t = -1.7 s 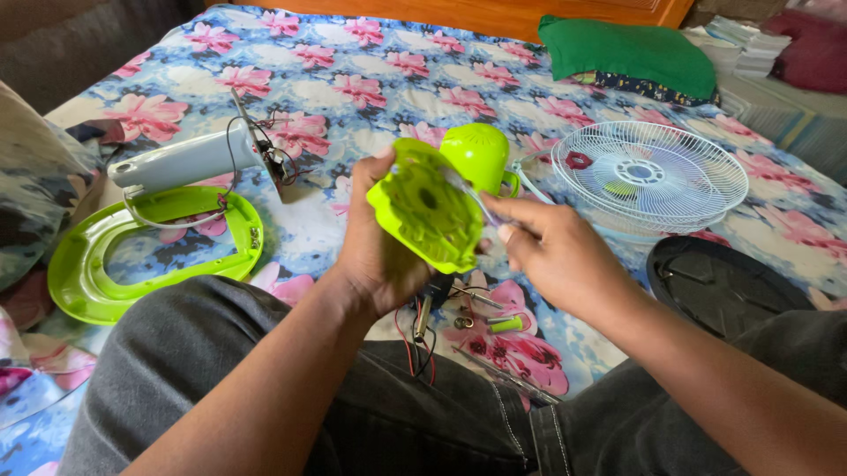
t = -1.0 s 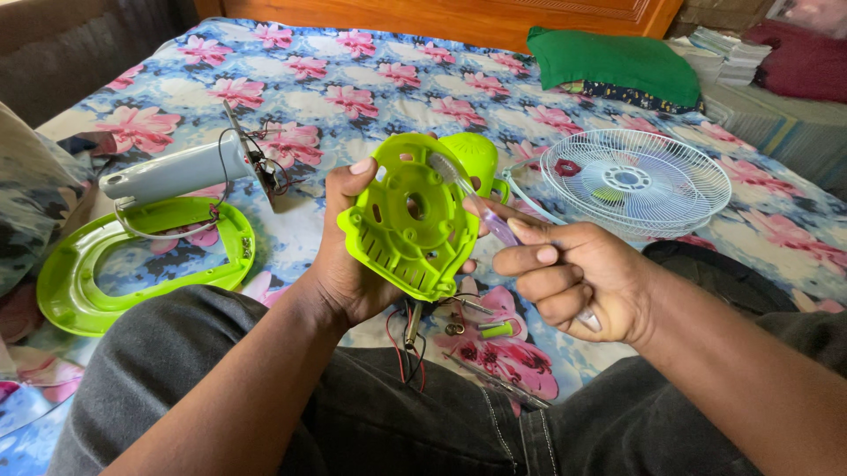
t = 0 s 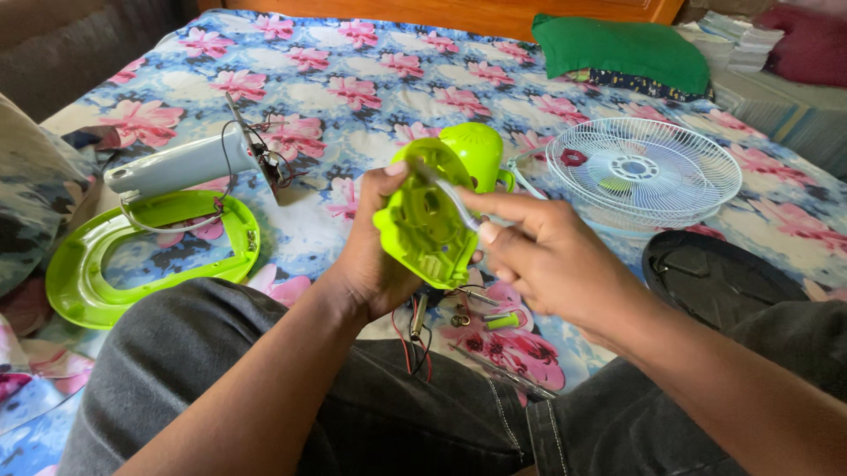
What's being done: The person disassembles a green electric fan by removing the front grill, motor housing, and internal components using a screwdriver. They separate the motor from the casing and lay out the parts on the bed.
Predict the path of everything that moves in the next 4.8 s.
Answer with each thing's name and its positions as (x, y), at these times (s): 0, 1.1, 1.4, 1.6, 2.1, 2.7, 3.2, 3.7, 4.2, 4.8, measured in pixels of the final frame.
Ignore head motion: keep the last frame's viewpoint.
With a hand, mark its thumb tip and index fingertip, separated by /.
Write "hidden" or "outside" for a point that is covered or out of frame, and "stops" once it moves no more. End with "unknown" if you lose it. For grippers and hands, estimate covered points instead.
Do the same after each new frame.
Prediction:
green slotted motor cover plate: (426, 213) (424, 211) (431, 212) (427, 210) (385, 175) (380, 173) (382, 180) (369, 172) (375, 167) (351, 207)
purple and white toothbrush: (472, 222) (456, 241) (472, 236) (450, 250) (518, 208) (489, 229) (442, 262) (484, 242) (508, 198) (476, 270)
left hand: (397, 158)/(466, 166) (380, 162)/(462, 171) (391, 163)/(459, 162) (380, 160)/(459, 162) (301, 140)/(438, 125) (304, 136)/(390, 113) (349, 148)/(389, 144) (293, 151)/(374, 115) (294, 141)/(372, 105) (300, 143)/(354, 110)
right hand: (490, 237)/(461, 204) (471, 247)/(430, 219) (487, 249)/(456, 207) (480, 262)/(441, 231) (529, 204)/(498, 175) (496, 235)/(467, 202) (448, 262)/(436, 242) (491, 234)/(466, 201) (514, 209)/(497, 163) (486, 268)/(440, 240)

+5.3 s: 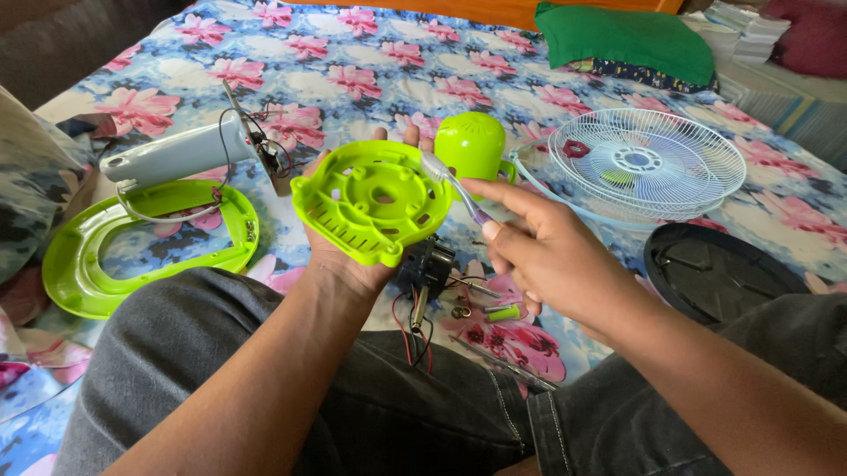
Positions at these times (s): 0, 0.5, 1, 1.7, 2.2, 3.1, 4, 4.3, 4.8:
green slotted motor cover plate: (375, 200) (393, 201) (390, 204) (415, 215) (423, 220) (406, 215) (340, 174) stops
purple and white toothbrush: hidden hidden hidden hidden hidden (436, 232) (378, 287) hidden hidden
left hand: (325, 156)/(379, 132) (326, 146)/(403, 135) (337, 151)/(414, 147) (369, 149)/(432, 146) (388, 150)/(432, 133) (367, 151)/(401, 127) (279, 125)/(325, 88) (268, 117)/(324, 76) (275, 126)/(324, 96)
right hand: (482, 227)/(461, 184) (502, 227)/(481, 187) (491, 222)/(466, 192) (475, 228)/(451, 193) (451, 244)/(431, 210) (433, 254)/(416, 218) (417, 301)/(384, 270) (433, 265)/(415, 222) (450, 269)/(425, 246)

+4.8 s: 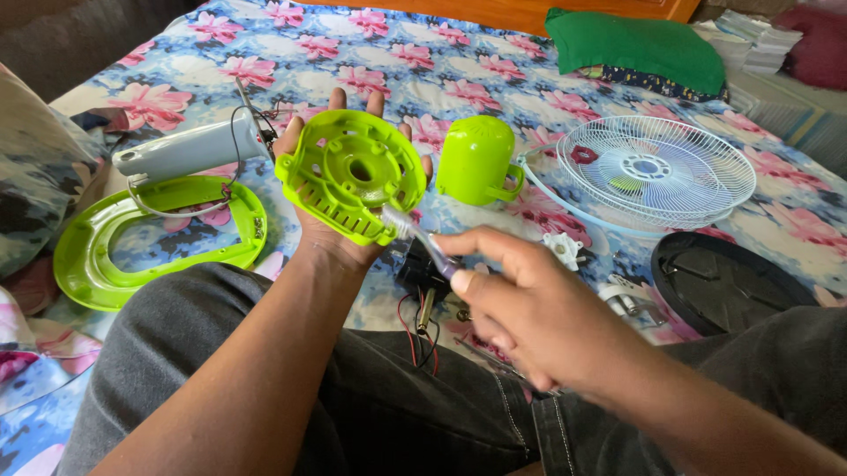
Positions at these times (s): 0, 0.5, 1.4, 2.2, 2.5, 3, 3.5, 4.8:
green slotted motor cover plate: (352, 175) (345, 190) (315, 189) (328, 184) (322, 183) (384, 193) (409, 207) (479, 194)
purple and white toothbrush: (446, 266) (403, 305) (541, 271) (536, 295) stops
black fan motor with wires: (425, 267) (425, 267) (425, 267) (421, 273) (413, 274) (413, 244) (406, 267) (470, 259)
left hand: (291, 124)/(339, 95) (294, 149)/(333, 137) (258, 159)/(306, 157) (269, 140)/(334, 136) (261, 135)/(331, 128) (382, 120)/(417, 143) (411, 128)/(421, 142) (462, 193)/(476, 183)
right hand: (462, 271)/(436, 247) (435, 314)/(394, 281) (527, 268)/(532, 243) (429, 299)/(452, 258) (425, 302)/(436, 274) (484, 268)/(487, 208) (479, 278)/(479, 222) (501, 267)/(499, 190)

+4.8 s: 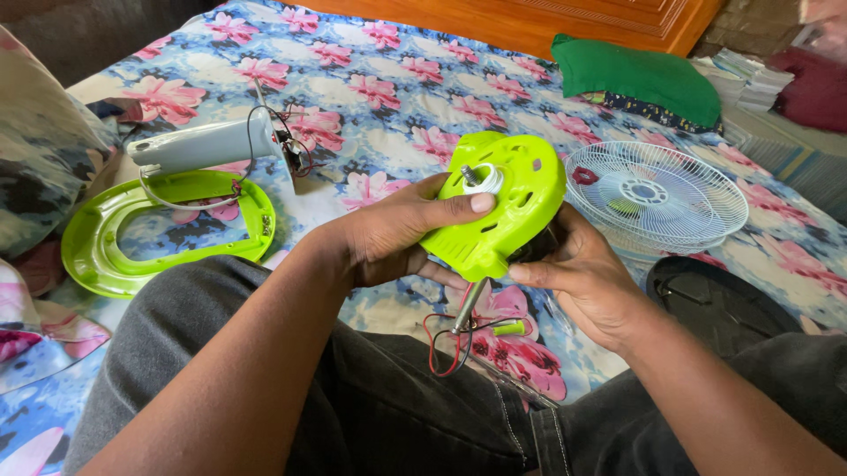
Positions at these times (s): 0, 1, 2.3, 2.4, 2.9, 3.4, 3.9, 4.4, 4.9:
green slotted motor cover plate: (498, 204) (513, 230) (536, 226) (538, 223) (522, 238) (518, 238) (521, 229) (630, 155) (597, 172)
black fan motor with wires: (535, 246) (479, 300) (533, 291) (518, 281) (531, 306) (470, 261) (468, 253) (483, 240) (487, 238)
left hand: (486, 200)/(492, 193) (526, 242)/(513, 198) (469, 184)/(518, 217) (481, 199)/(520, 227) (477, 218)/(522, 222) (472, 207)/(512, 218) (468, 207)/(503, 222) (445, 206)/(482, 216) (449, 201)/(491, 212)
right hand: (513, 274)/(513, 202) (549, 207)/(518, 210) (574, 194)/(545, 196) (576, 193)/(541, 194) (556, 211)/(565, 195) (527, 238)/(528, 211) (531, 232)/(535, 199) (655, 153)/(617, 148) (633, 171)/(608, 148)

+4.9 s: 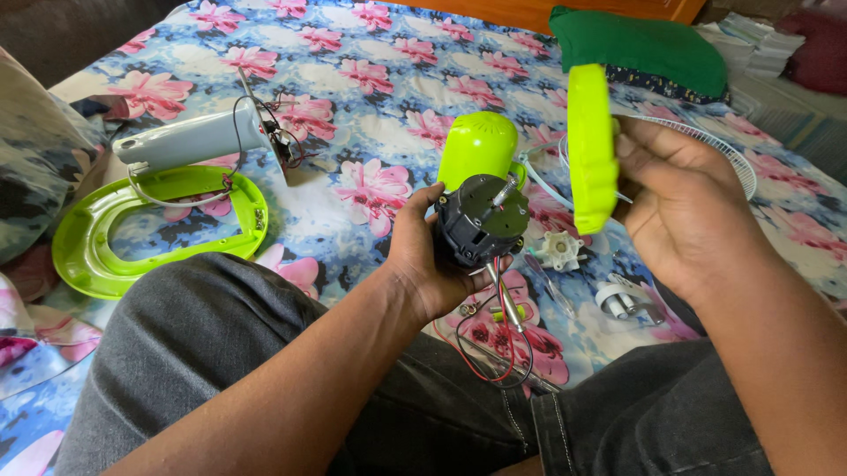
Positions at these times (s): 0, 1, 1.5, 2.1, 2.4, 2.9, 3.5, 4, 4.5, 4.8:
green slotted motor cover plate: (592, 148) (508, 217) (509, 222) (508, 226) (538, 201) (687, 108) (533, 186) (640, 127) (579, 150) (589, 147)
black fan motor with wires: (480, 222) (461, 245) (457, 255) (458, 251) (475, 238) (485, 227) (479, 233) (486, 229) stops
left hand: (438, 186)/(484, 195) (451, 198)/(493, 211) (447, 204)/(488, 211) (453, 199)/(495, 209) (455, 195)/(493, 210) (446, 195)/(499, 205) stops
right hand: (630, 145)/(603, 122) (519, 211)/(519, 182) (666, 117)/(633, 166) (510, 221)/(519, 174) (553, 188)/(550, 167) (712, 95)/(677, 78) (561, 172)/(557, 138) (681, 105)/(659, 88) (610, 136)/(611, 104) (620, 129)/(613, 104)

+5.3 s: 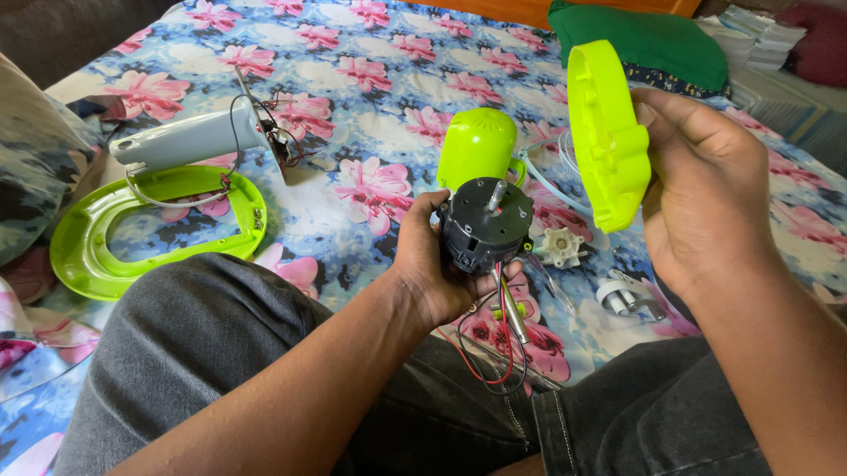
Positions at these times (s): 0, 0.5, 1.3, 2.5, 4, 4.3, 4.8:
green slotted motor cover plate: (607, 135) (619, 133) (574, 157) (490, 216) (482, 213) (509, 226) (513, 229)
black fan motor with wires: (484, 225) (483, 226) (473, 222) (442, 241) (443, 256) (468, 232) (475, 225)
left hand: (445, 193)/(502, 207) (442, 192)/(501, 207) (437, 185)/(472, 195) (436, 183)/(483, 183) (436, 179)/(491, 174) (438, 200)/(477, 210) (454, 210)/(448, 190)
right hand: (645, 109)/(622, 98) (656, 110)/(632, 97) (605, 144)/(605, 112) (498, 210)/(514, 176) (498, 217)/(506, 180) (533, 214)/(516, 201) (533, 224)/(515, 208)

